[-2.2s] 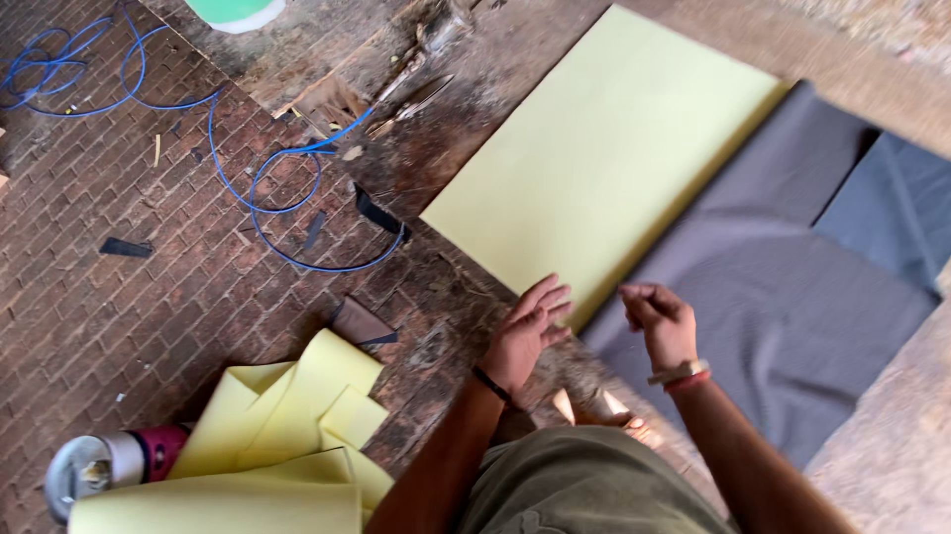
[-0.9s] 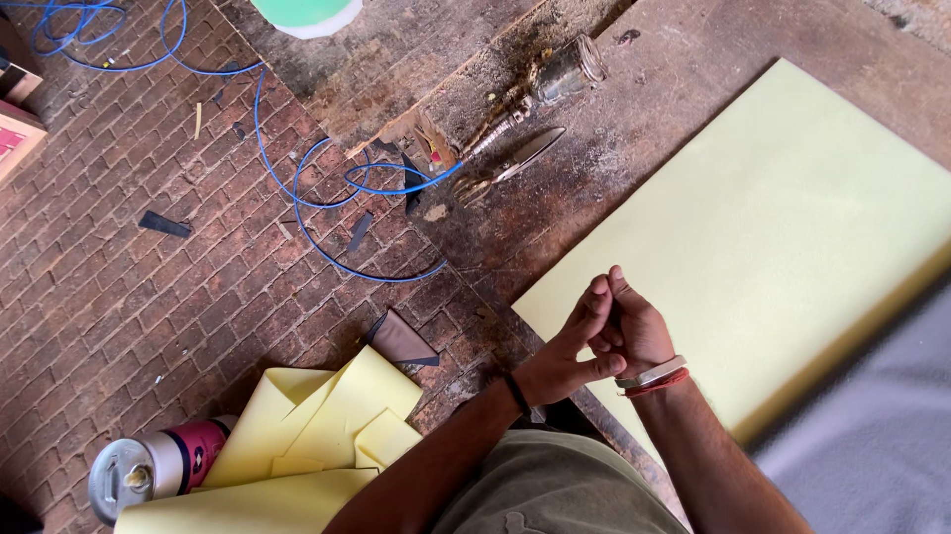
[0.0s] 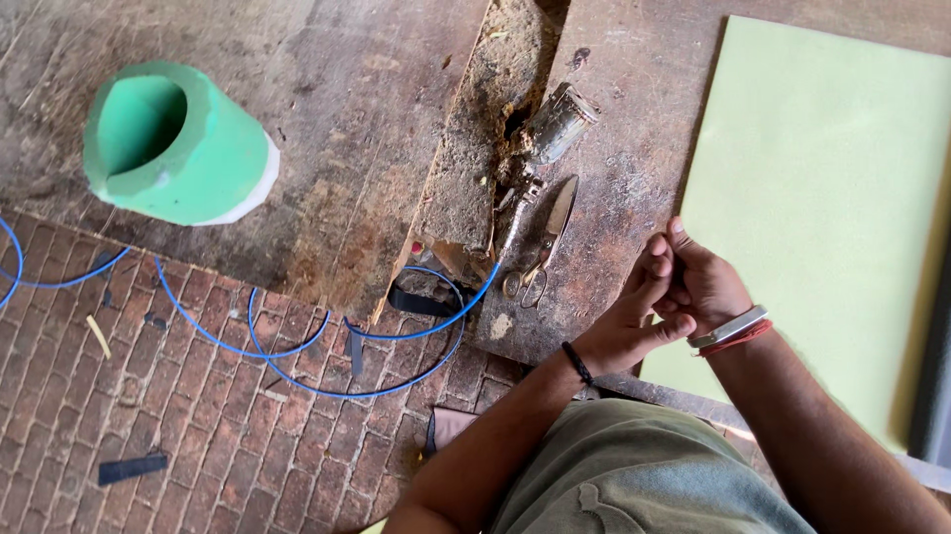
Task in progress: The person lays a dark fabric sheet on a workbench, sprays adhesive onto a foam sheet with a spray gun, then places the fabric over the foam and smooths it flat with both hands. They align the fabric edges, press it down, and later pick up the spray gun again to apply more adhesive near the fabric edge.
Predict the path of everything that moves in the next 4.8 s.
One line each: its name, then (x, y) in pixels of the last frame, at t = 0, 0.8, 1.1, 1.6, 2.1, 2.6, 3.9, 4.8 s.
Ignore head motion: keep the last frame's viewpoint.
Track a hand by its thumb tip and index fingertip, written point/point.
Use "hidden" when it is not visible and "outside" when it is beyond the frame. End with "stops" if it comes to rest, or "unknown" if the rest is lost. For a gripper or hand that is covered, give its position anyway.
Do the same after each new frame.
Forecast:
blue air hose: (297, 368) (297, 368) (297, 368) (297, 368) (297, 368) (297, 368) (297, 368) (274, 360)
left hand: (685, 327)/(675, 243) (661, 309)/(653, 228) (673, 320)/(673, 238) (670, 314)/(666, 234) (590, 257)/(627, 218) (621, 291)/(643, 238) (578, 275)/(583, 270) (512, 249)/(501, 231)
right hand: (679, 218)/(660, 251) (674, 225)/(644, 236) (685, 213)/(662, 243) (673, 206)/(654, 245) (634, 233)/(615, 202) (658, 221)/(627, 240) (670, 250)/(654, 276) (617, 290)/(610, 281)

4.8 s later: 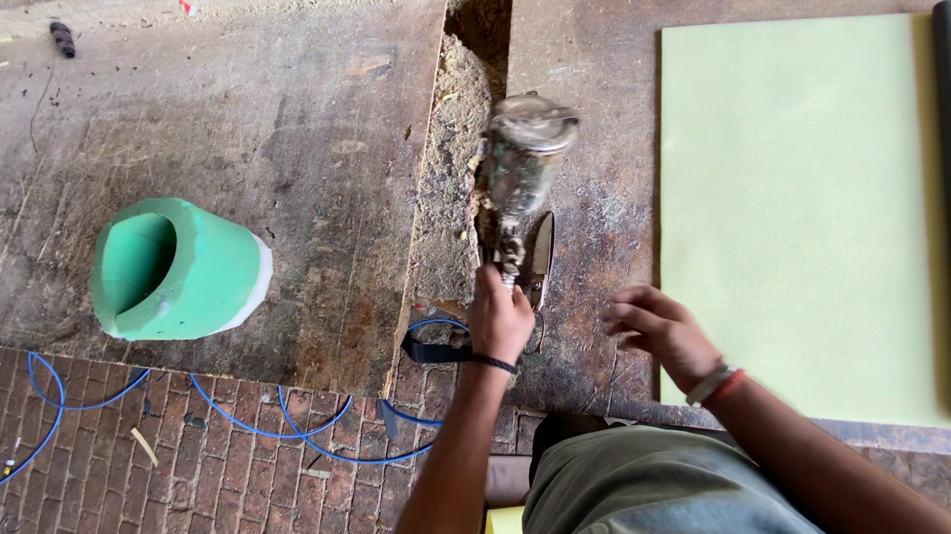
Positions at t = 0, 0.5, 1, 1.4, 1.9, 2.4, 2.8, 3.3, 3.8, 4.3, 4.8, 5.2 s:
metal spray gun with cup: (516, 200) (843, 173) (891, 102) (906, 7) outside outside outside outside outside outside outside outside
blue air hose: (312, 441) (481, 405) (636, 419) (658, 481) (711, 443) (771, 445) (709, 470) outside outside (692, 516) (738, 467) (748, 486)
left hand: (515, 286)/(500, 271) (696, 370)/(685, 328) (728, 427)/(706, 418) (704, 429)/(689, 445) (750, 397)/(727, 409) (802, 410)/(779, 411) (802, 482)/(773, 451) outside/(742, 510) (728, 525)/(696, 494) (771, 480)/(736, 446) (828, 475)/(791, 434) (797, 459)/(764, 427)
right hand: (624, 308)/(616, 299) (737, 235)/(745, 209) (797, 175)/(791, 174) (818, 79)/(823, 48) (947, 31)/outside outside outside outside/(947, 334) (924, 287)/(927, 233) outside outside outside

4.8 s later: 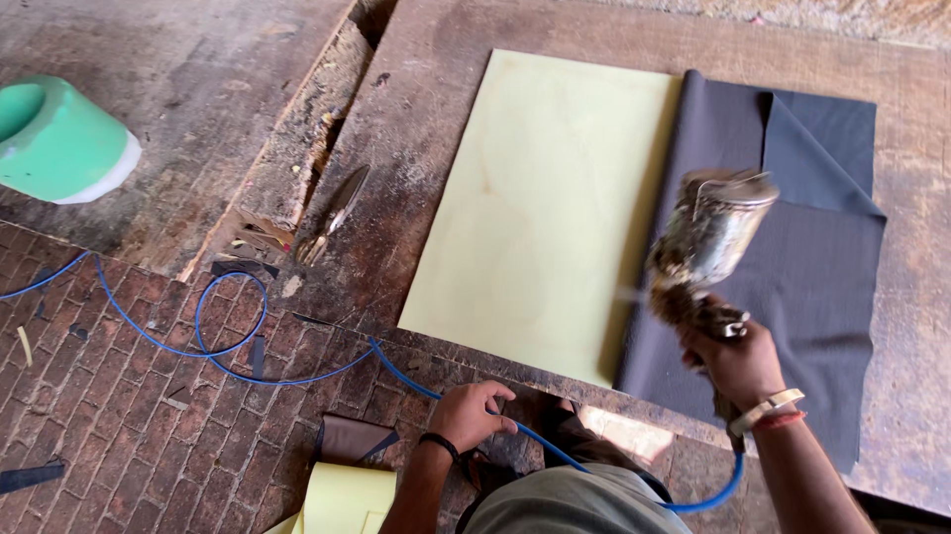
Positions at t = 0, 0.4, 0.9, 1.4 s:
metal spray gun with cup: (698, 279) (739, 221) (789, 184) (666, 298)
blue air hose: (409, 381) (388, 381) (384, 374) (410, 374)
left hand: (515, 430)/(507, 399) (501, 416)/(492, 391) (501, 401)/(492, 381) (519, 423)/(510, 391)
right hand: (686, 325)/(694, 296) (699, 270)/(716, 237) (736, 230)/(754, 207) (666, 343)/(667, 316)

